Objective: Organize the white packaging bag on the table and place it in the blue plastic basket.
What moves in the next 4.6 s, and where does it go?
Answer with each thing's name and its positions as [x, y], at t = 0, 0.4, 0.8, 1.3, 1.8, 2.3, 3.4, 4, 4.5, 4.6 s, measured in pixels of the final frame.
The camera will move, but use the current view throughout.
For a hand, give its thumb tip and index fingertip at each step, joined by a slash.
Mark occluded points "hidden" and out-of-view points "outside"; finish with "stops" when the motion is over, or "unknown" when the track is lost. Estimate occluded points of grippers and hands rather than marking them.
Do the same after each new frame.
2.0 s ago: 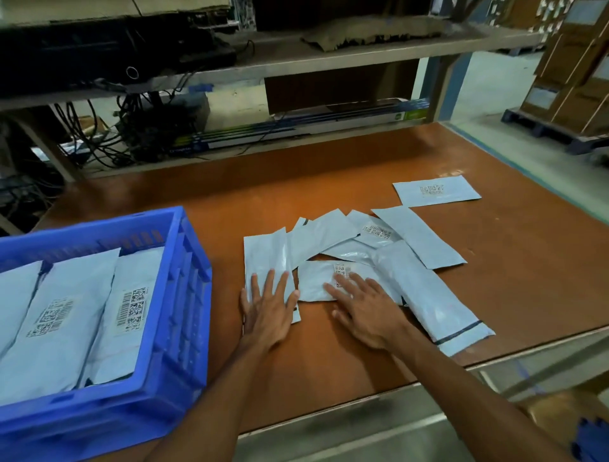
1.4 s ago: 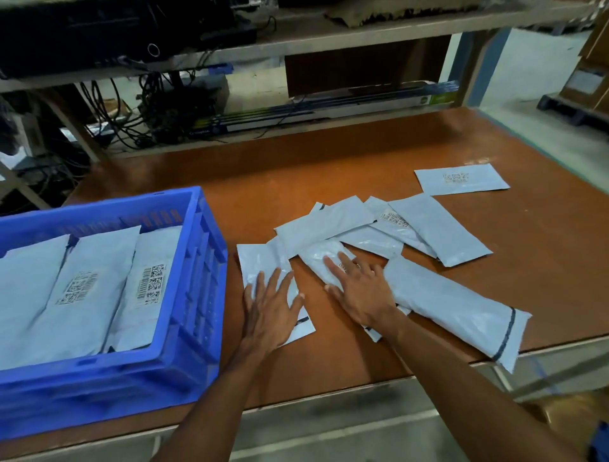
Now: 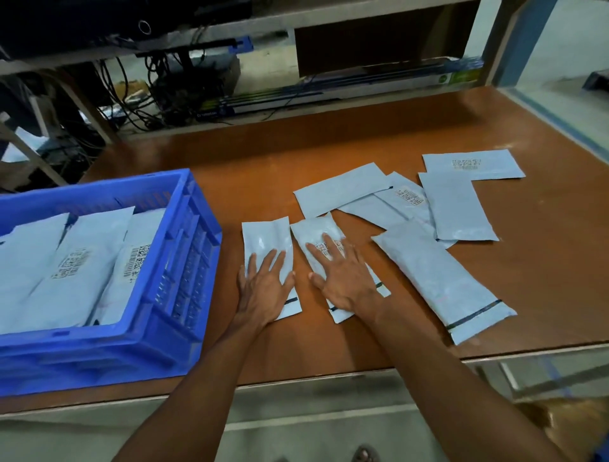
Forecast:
white packaging bag: [270, 267] [260, 243] [31, 186] [58, 274] [65, 265] stops
white packaging bag with barcode: [338, 265] [327, 262] [111, 193] [122, 262] stops
white packaging bag: [343, 190] [343, 190] [343, 190] [343, 190] [343, 190] [340, 187] [298, 258] [206, 160] outside outside
long white packaging bag: [442, 281] [442, 281] [442, 281] [442, 281] [442, 281] [398, 273] [354, 289] [185, 202] outside outside
left hand: [292, 270]/[282, 251] [279, 250]/[273, 233] [71, 190]/[77, 159] [93, 240]/[101, 214] [92, 215]/[98, 192] [322, 213]/[318, 190] [315, 264]/[305, 239] [181, 166]/[177, 131] outside outside
right hand: [308, 270]/[310, 241] [304, 261]/[304, 230] [124, 182]/[125, 139] [110, 243]/[135, 217] [108, 232]/[117, 202] [371, 246]/[381, 221] [326, 283]/[343, 247] [223, 184]/[238, 133] outside outside

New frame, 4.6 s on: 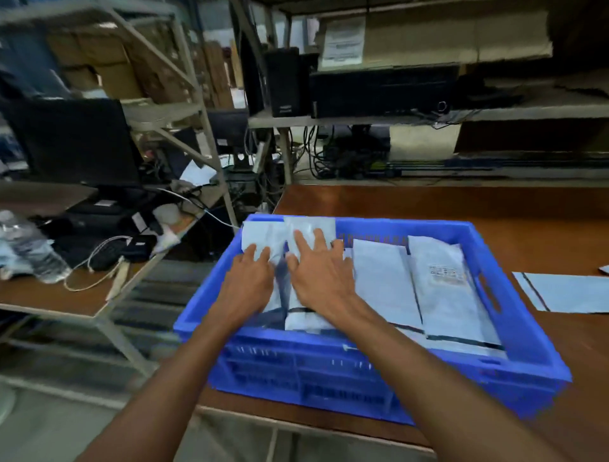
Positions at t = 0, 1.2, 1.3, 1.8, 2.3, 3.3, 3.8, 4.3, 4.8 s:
white packaging bag: [261, 267] [248, 281] [248, 281] [248, 281] [248, 281] [248, 281] [248, 281] hidden hidden
long white packaging bag: [310, 272] [322, 277] stops
white packaging bag: [566, 292] [566, 292] [566, 292] outside [599, 313] outside [340, 239] [267, 279] [269, 288]
white packaging bag with barcode: outside outside outside outside outside outside [438, 245] [378, 286] [382, 288]
left hand: [264, 273]/[256, 279] [475, 252]/[467, 230] [559, 265]/[549, 241] outside outside/[591, 295] [606, 317]/[600, 297] [331, 241]/[333, 229] [290, 285]/[287, 260] [321, 247]/[311, 229]
right hand: [293, 256]/[298, 231] [521, 254]/[519, 256] [595, 280]/[586, 281] outside outside outside [437, 241]/[428, 224] [356, 277]/[361, 258] [393, 247]/[392, 235]

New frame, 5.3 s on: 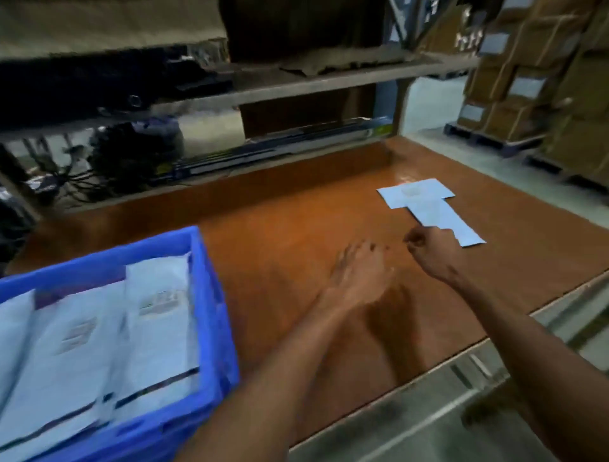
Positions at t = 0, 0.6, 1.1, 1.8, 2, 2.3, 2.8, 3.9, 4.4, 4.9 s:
white packaging bag: [445, 221] [446, 221] [383, 236] [360, 270] [357, 279] [338, 251] outside outside stops
white packaging bag with barcode: [415, 192] [408, 196] [414, 205] [409, 272] [409, 276] [386, 256] [149, 250] [126, 341] stops
blue plastic basket: [114, 352] [114, 352] [114, 352] [114, 352] [114, 352] [114, 352] [114, 352] [114, 352] [129, 360] [134, 359]
left hand: [393, 267]/[384, 248] [468, 215]/[445, 205] [395, 239]/[386, 221] [381, 270]/[363, 253] [378, 282]/[364, 267] [356, 254]/[343, 240] outside outside outside outside
right hand: [411, 245]/[403, 244] [454, 202]/[445, 194] [427, 218]/[433, 221] [397, 271]/[389, 252] [402, 269]/[389, 259] [390, 246]/[377, 234] [111, 251]/[112, 218] [62, 295]/[54, 263] [203, 299]/[196, 260] [205, 295]/[200, 255]

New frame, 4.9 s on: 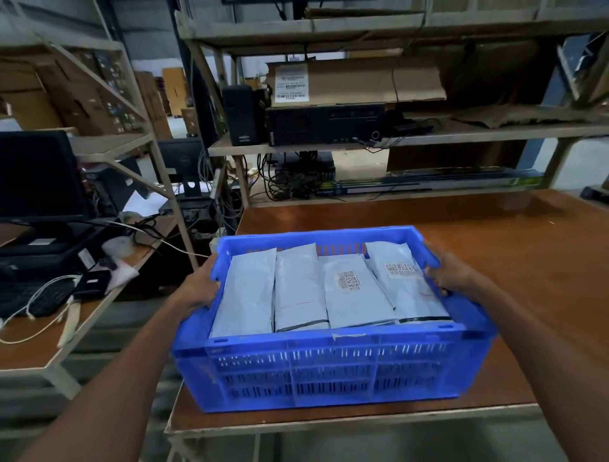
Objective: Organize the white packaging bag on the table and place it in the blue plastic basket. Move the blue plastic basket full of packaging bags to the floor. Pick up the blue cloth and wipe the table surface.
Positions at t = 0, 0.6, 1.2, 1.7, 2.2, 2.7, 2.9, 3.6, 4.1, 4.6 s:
blue plastic basket: [328, 314] [543, 345] hidden hidden hidden outside outside outside stops
left hand: [215, 286]/[215, 253] [434, 274]/[436, 229] outside outside outside outside outside outside outside outside
right hand: [432, 272]/[427, 244] outside unknown

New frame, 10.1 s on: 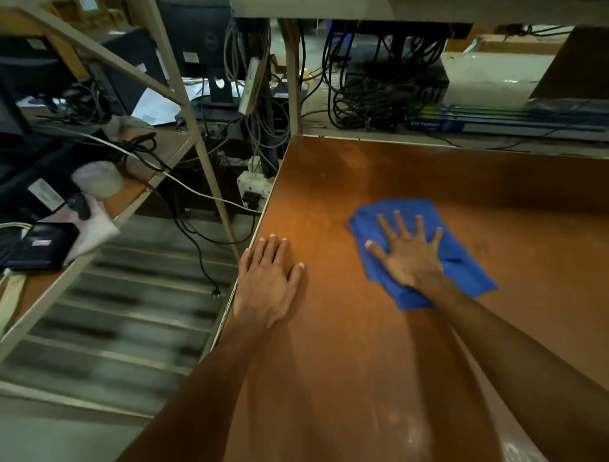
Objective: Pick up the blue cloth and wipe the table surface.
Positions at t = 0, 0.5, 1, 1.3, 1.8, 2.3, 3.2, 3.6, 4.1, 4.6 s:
blue cloth: [417, 252] [369, 243] [392, 244] [362, 253] [381, 332] [432, 353] outside outside outside outside
left hand: [299, 262]/[283, 237] [293, 292]/[272, 259] [292, 291]/[268, 261] [286, 317]/[260, 281] [273, 336]/[255, 299] [267, 334]/[255, 306] [257, 387]/[248, 341] [258, 403]/[249, 351] outside/[259, 411] [357, 411]/[338, 352]
right hand: [369, 243]/[380, 215] [322, 233]/[334, 208] [347, 232]/[365, 210] [319, 244]/[327, 219] [343, 339]/[328, 298] [379, 343]/[383, 299] outside/[327, 419] outside outside outside/[417, 444]

